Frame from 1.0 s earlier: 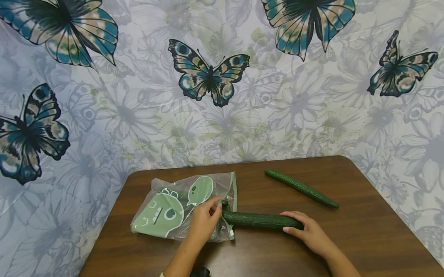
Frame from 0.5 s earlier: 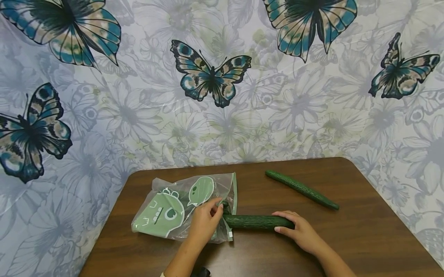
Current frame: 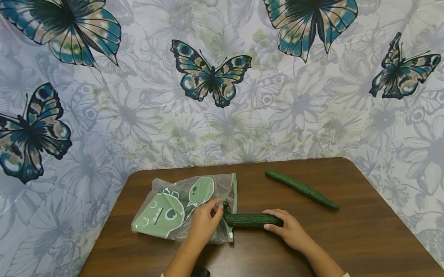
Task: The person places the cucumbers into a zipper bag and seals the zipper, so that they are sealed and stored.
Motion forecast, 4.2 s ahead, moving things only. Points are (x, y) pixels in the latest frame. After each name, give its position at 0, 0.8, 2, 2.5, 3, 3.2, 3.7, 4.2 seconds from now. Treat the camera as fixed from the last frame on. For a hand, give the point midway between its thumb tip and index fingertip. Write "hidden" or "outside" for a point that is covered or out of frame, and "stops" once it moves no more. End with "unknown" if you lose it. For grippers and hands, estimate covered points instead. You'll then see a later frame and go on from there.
long green cucumber: (244, 221) (238, 223) (233, 218) (233, 219) (233, 220) (234, 219) (231, 214) (230, 212)
right hand: (257, 218) (251, 220) (232, 215) (230, 218) (232, 219) (234, 218) (226, 214) (217, 210)

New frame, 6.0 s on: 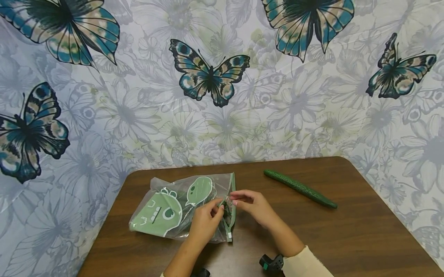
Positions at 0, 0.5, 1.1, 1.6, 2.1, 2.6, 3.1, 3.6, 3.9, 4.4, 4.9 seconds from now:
long green cucumber: (300, 188) (300, 188) (300, 188) (300, 188) (300, 188) (300, 185) (299, 181) (299, 182) (298, 181) (286, 184) (274, 191)
right hand: (227, 198) (243, 190) (268, 185) (286, 183) (303, 184) (305, 188) (306, 190) (308, 190) (306, 190) (296, 192) (286, 196)

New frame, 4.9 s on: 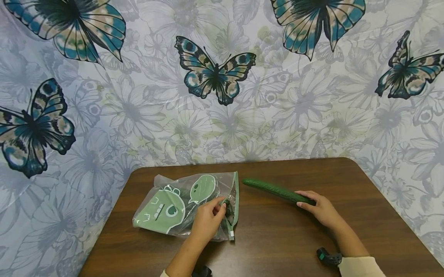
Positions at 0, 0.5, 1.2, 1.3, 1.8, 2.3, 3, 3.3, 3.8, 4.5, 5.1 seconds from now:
long green cucumber: (279, 192) (269, 198) (257, 201) (255, 200) (246, 197) (240, 196) (236, 196) (237, 194) (238, 191) (237, 192) (232, 192)
right hand: (290, 197) (281, 201) (269, 204) (267, 203) (258, 200) (246, 198) (235, 197) (241, 195) (241, 193) (228, 191) (217, 189)

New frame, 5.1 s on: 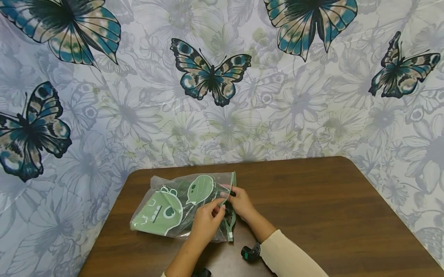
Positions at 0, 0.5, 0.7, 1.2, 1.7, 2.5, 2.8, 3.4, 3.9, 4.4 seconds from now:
clear zipper bag with green bear print: (185, 205) (186, 205) (186, 206) (186, 205) (186, 205) (182, 203) (177, 201) (202, 203) (210, 195) (232, 192)
left hand: (220, 203) (219, 202) (219, 203) (220, 203) (219, 205) (212, 195) (211, 187) (204, 170) (194, 158) (189, 150)
right hand: (215, 189) (218, 190) (220, 192) (221, 193) (227, 194) (246, 192) (244, 191) (236, 188) (243, 186) (256, 166)

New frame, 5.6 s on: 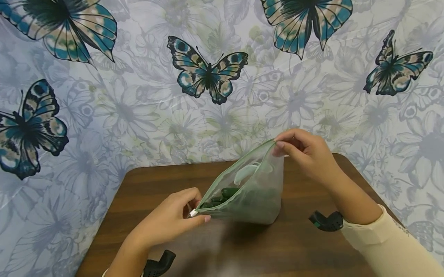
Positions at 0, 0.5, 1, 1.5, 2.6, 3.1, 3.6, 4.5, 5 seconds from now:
clear zipper bag with green bear print: (250, 190) (252, 176) (242, 170) (242, 170) (246, 177) stops
left hand: (199, 214) (192, 181) (193, 146) (193, 144) (209, 143) (211, 143) (207, 142) (201, 143) (202, 143)
right hand: (271, 145) (280, 132) (282, 128) (281, 127) (215, 140) (214, 141) (218, 141) (226, 141) (227, 140)

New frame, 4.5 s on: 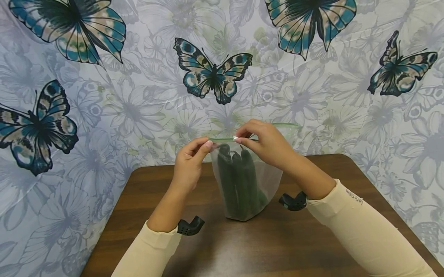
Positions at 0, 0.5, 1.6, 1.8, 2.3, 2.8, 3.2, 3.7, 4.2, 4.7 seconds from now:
clear zipper bag with green bear print: (248, 173) (248, 173) (246, 174) (246, 174) (245, 174) (245, 174) (245, 173) (244, 172) (242, 169) (243, 146)
left hand: (207, 142) (207, 141) (202, 142) (202, 142) (201, 142) (198, 142) (197, 142) (194, 142) (192, 134) (201, 143)
right hand: (231, 140) (232, 140) (244, 141) (247, 141) (255, 142) (267, 140) (275, 137) (285, 133) (277, 124) (279, 132)

